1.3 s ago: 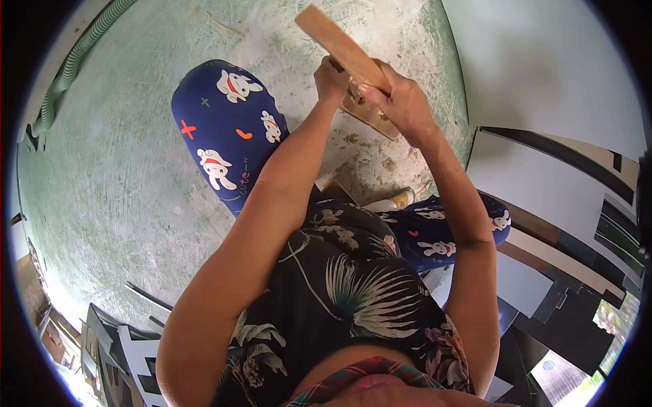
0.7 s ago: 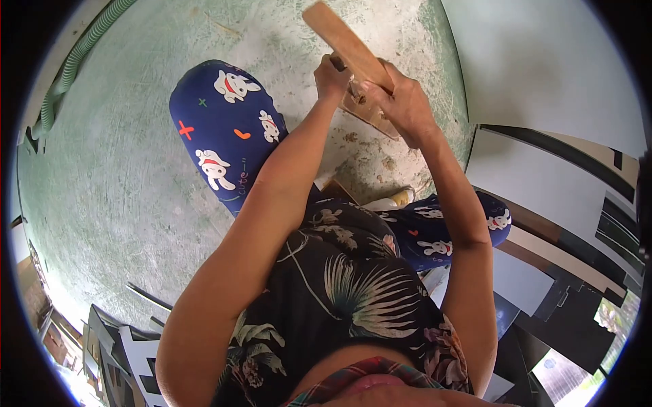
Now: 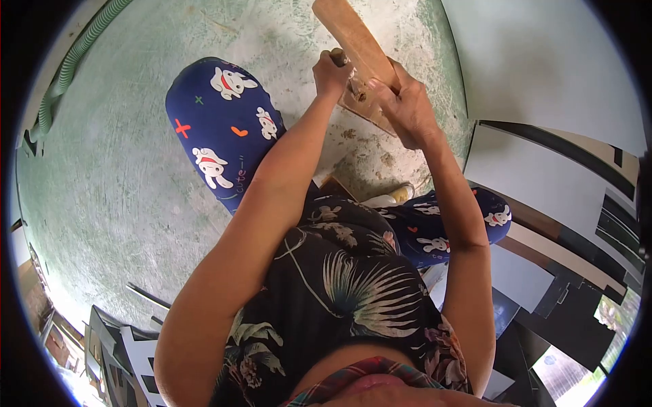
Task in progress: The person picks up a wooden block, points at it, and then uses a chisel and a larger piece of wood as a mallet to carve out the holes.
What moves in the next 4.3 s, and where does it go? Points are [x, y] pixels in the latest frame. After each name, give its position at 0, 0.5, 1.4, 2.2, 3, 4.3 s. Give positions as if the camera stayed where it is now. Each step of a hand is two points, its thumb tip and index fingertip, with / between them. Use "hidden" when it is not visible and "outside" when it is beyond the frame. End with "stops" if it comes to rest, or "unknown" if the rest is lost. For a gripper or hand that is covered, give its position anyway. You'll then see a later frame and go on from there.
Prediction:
long wooden mallet stick: [373, 64] [367, 68] [400, 76] [427, 91] [425, 89] [379, 96]
chisel with wooden handle: [339, 64] [338, 63] [341, 66] [348, 65] [360, 72] hidden
left hand: [350, 65]/[336, 60] [350, 60]/[336, 55] [353, 68]/[338, 61] [359, 64]/[343, 58] [374, 76]/[356, 64] [367, 84]/[358, 74]
right hand: [371, 86]/[382, 70] [365, 85]/[377, 67] [400, 88]/[406, 80] [426, 100]/[435, 93] [424, 100]/[432, 91] [382, 109]/[393, 82]

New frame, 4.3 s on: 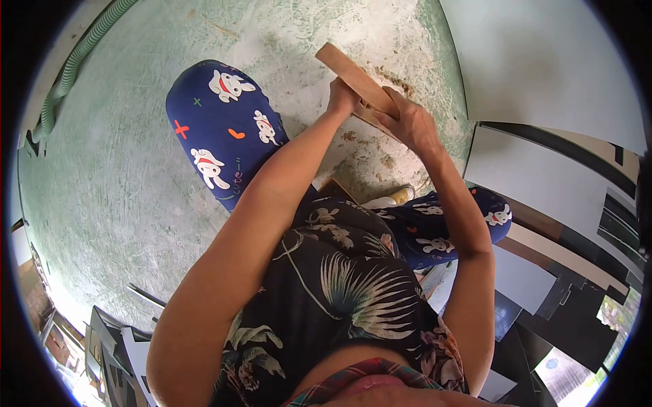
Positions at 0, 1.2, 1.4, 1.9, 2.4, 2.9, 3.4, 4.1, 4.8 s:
long wooden mallet stick: [376, 98] [440, 105] [450, 106] [448, 104] [404, 112] [408, 107] [439, 109] [432, 150] [420, 138]
chisel with wooden handle: hidden [337, 84] [347, 78] [364, 86] [362, 88] [358, 86] [358, 80] [369, 91] [365, 84]
left hand: [366, 86]/[357, 77] [343, 77]/[335, 80] [357, 77]/[349, 79] [377, 93]/[366, 83] [378, 92]/[369, 85] [371, 90]/[360, 86] [371, 80]/[365, 77] [380, 97]/[378, 83] [377, 89]/[363, 82]
right hand: [380, 110]/[390, 83] [439, 114]/[446, 108] [449, 116]/[454, 112] [447, 117]/[452, 103] [401, 126]/[414, 107] [408, 121]/[420, 107] [437, 117]/[443, 111] [428, 159]/[434, 159] [413, 139]/[420, 144]

